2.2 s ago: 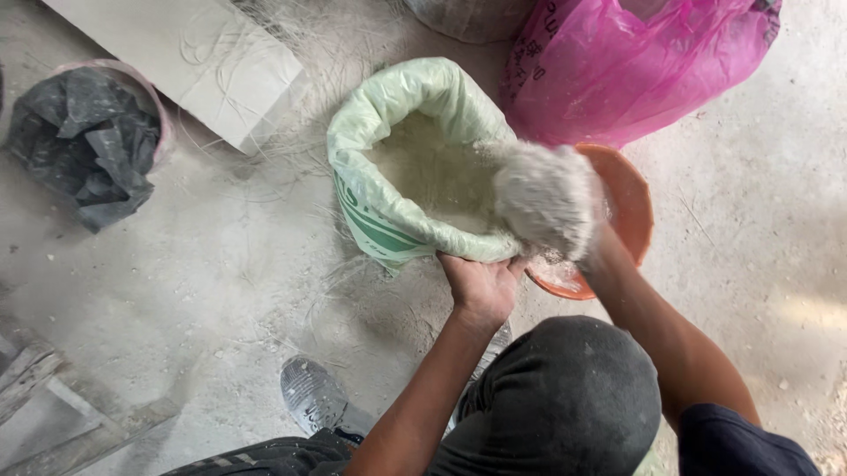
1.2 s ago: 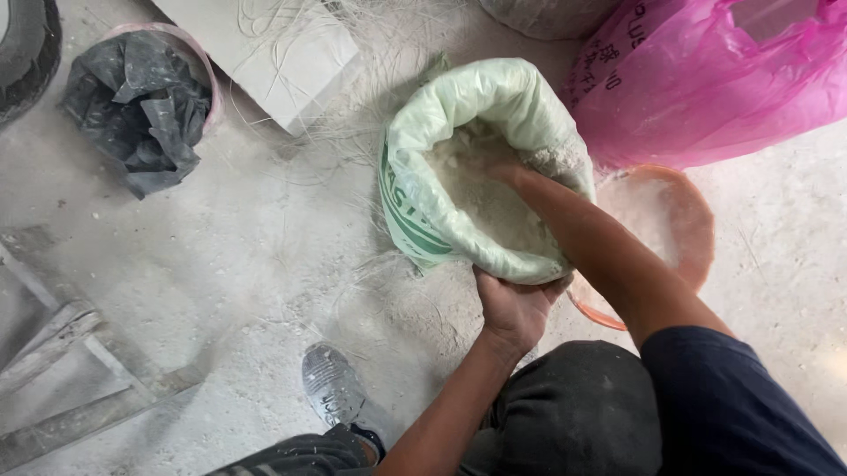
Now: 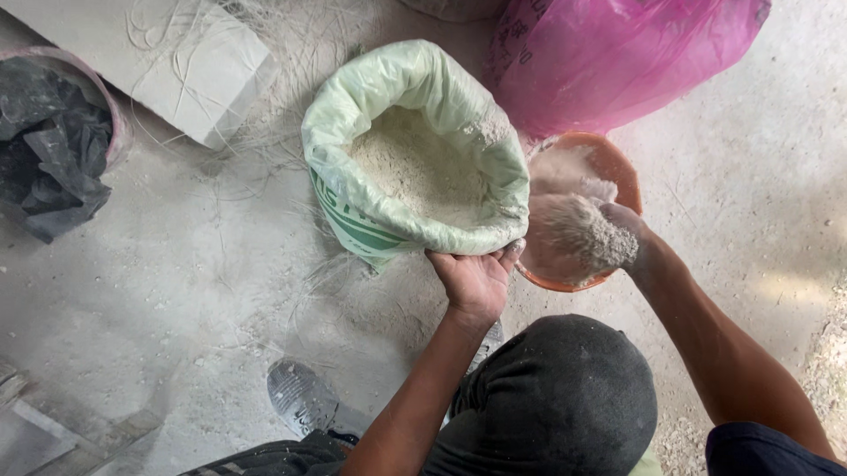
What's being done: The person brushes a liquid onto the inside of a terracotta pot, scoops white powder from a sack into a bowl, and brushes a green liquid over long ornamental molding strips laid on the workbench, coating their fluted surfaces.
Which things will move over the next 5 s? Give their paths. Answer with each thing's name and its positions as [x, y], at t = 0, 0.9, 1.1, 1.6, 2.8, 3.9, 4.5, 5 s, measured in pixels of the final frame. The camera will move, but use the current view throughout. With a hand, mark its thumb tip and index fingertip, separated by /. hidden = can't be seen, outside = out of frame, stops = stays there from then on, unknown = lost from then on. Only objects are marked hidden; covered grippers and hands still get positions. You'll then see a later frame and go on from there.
light green sack of plaster powder: [413, 153] [414, 152] [412, 152] [407, 152] [414, 157] [410, 157] [390, 158] [405, 159]
left hand: [424, 231]/[475, 204] [425, 232]/[483, 215] [423, 231]/[485, 212] [426, 233]/[484, 214] [431, 237]/[482, 220] [411, 249]/[430, 225] [424, 231]/[423, 221] [431, 227]/[440, 227]
right hand: [579, 202]/[565, 208] [412, 185]/[406, 189] [427, 187]/[419, 195] [553, 148]/[531, 148] [392, 199]/[387, 195] [560, 182]/[551, 181] [450, 189]/[432, 158] [381, 146]/[379, 128]

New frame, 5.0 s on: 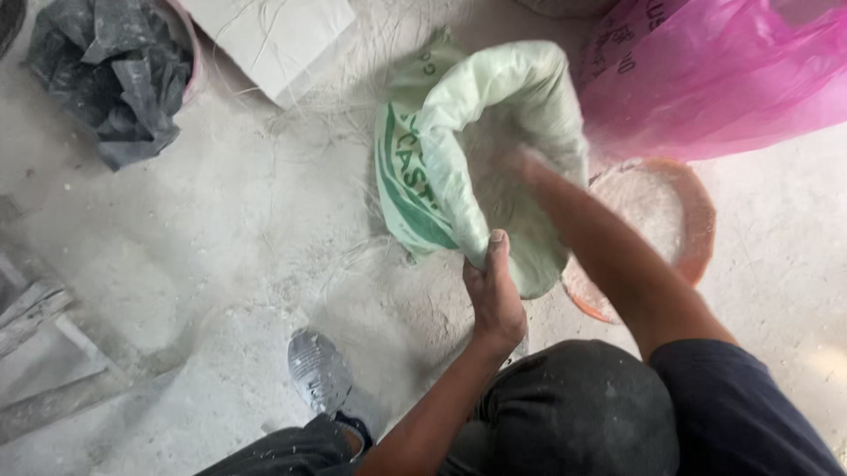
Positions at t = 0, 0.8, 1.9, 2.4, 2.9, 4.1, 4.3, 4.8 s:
light green sack of plaster powder: [482, 159] [469, 155] [497, 190] [479, 169] [463, 159] [470, 149] [468, 156] [431, 125]
left hand: [495, 234]/[502, 235] [499, 227]/[487, 212] [475, 111]/[462, 83] [498, 224]/[437, 231] [458, 215]/[440, 203] [461, 203]/[456, 191] [461, 205]/[455, 192] [399, 146]/[378, 136]
right hand: [448, 138]/[450, 119] [561, 177]/[508, 173] [417, 161]/[409, 145] [454, 219]/[444, 220] [566, 176]/[527, 184] [452, 207]/[451, 201] [435, 223]/[426, 215] [638, 205]/[617, 205]

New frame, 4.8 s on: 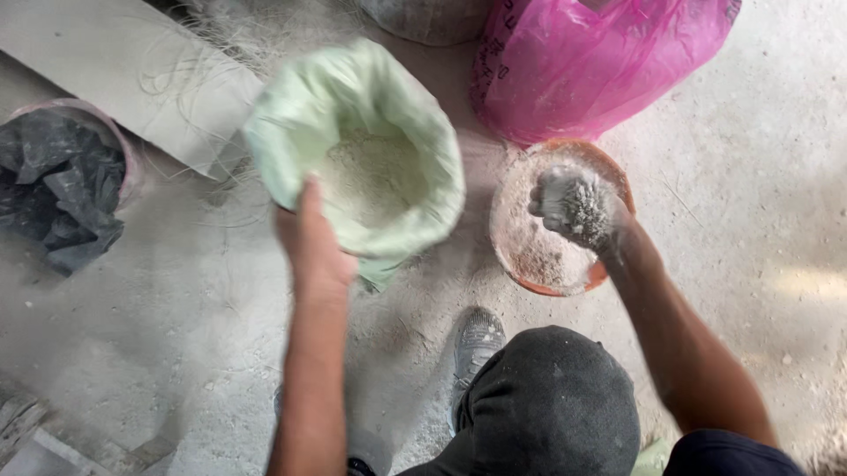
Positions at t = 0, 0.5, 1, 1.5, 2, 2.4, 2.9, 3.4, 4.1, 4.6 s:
light green sack of plaster powder: [357, 156] [336, 162] [354, 208] stops
left hand: [313, 178]/[299, 175] [295, 169]/[291, 161] [338, 284]/[327, 312] [807, 65]/[769, 133] unknown
right hand: [553, 178]/[536, 183] [593, 218]/[598, 236] [411, 142]/[415, 131] [637, 283]/[641, 280] outside outside outside outside unknown

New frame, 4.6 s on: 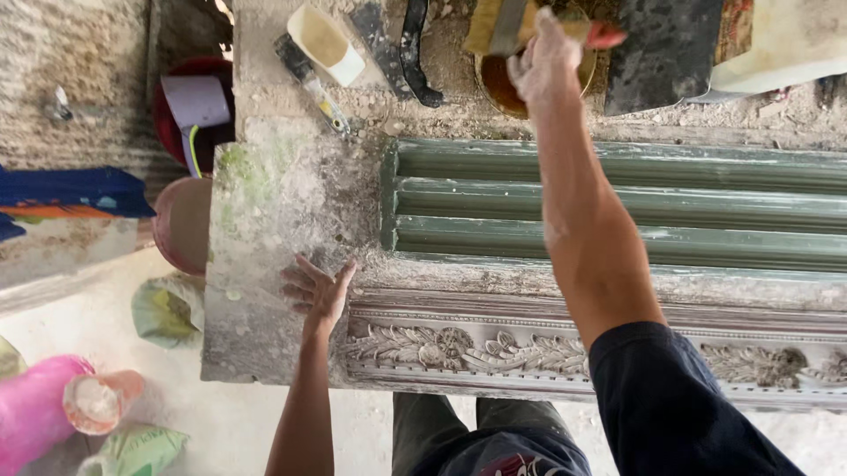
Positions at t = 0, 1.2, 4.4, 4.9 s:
paintbrush with red-tipped wooden handle: [540, 29] [595, 51] outside outside
left hand: [353, 262]/[294, 260] [354, 259]/[301, 256] outside outside
right hand: [548, 6]/[542, 24] [623, 56]/[632, 50] outside outside

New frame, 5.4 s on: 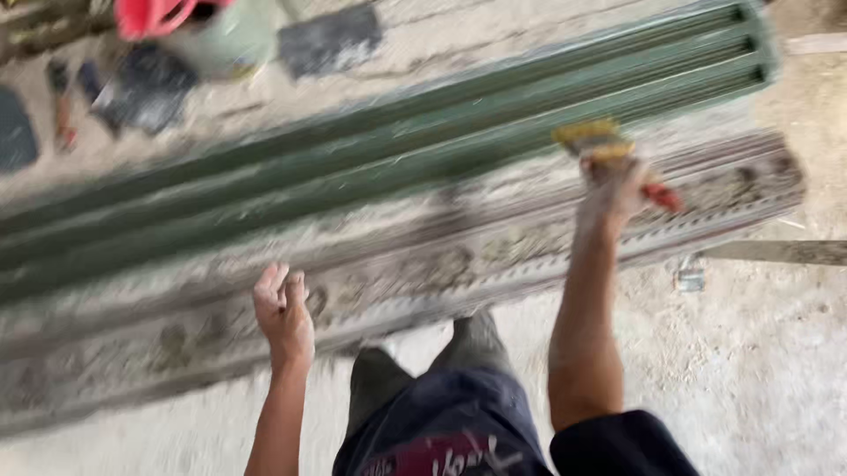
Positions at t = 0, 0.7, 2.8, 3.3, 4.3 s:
paintbrush with red-tipped wooden handle: [614, 159] outside outside [99, 236] [359, 173]
left hand: [296, 273]/[274, 260] outside/[131, 473] outside outside [259, 200]/[269, 215]
right hand: [649, 143]/[639, 138] [18, 264]/[8, 247] outside [119, 243]/[93, 237] [375, 183]/[355, 173]

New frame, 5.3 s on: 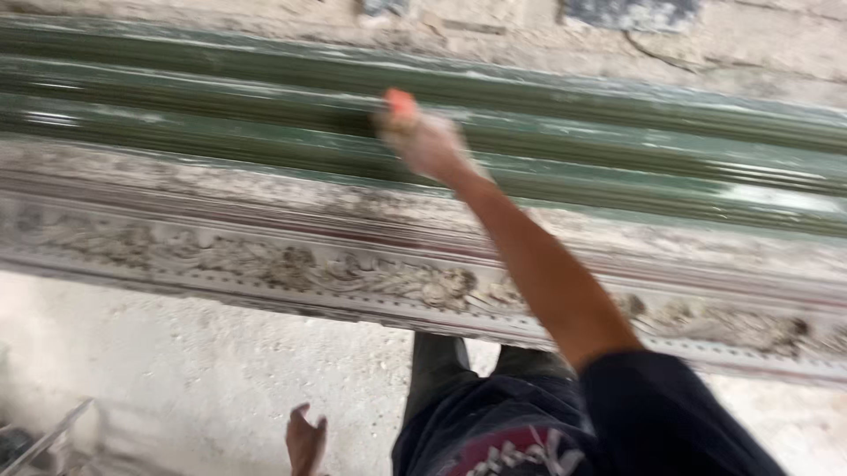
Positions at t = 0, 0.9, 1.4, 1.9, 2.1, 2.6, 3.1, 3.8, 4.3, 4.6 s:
paintbrush with red-tipped wooden handle: [398, 116] outside [683, 160] outside outside [684, 82] [312, 31] outside [432, 79] [272, 58]
left hand: [317, 393]/[319, 401] [471, 228]/[446, 227] [473, 202]/[458, 199] [472, 202]/[453, 208] [477, 205]/[455, 212] [535, 218]/[530, 213] [268, 311]/[280, 298] [38, 326]/[62, 319] [21, 244]/[48, 234] outside/[13, 199]
right hand: [418, 125]/[387, 102] outside [687, 149]/[683, 152] outside outside [669, 102]/[662, 92] [311, 51]/[313, 18] outside [402, 67]/[416, 74] [248, 47]/[283, 57]

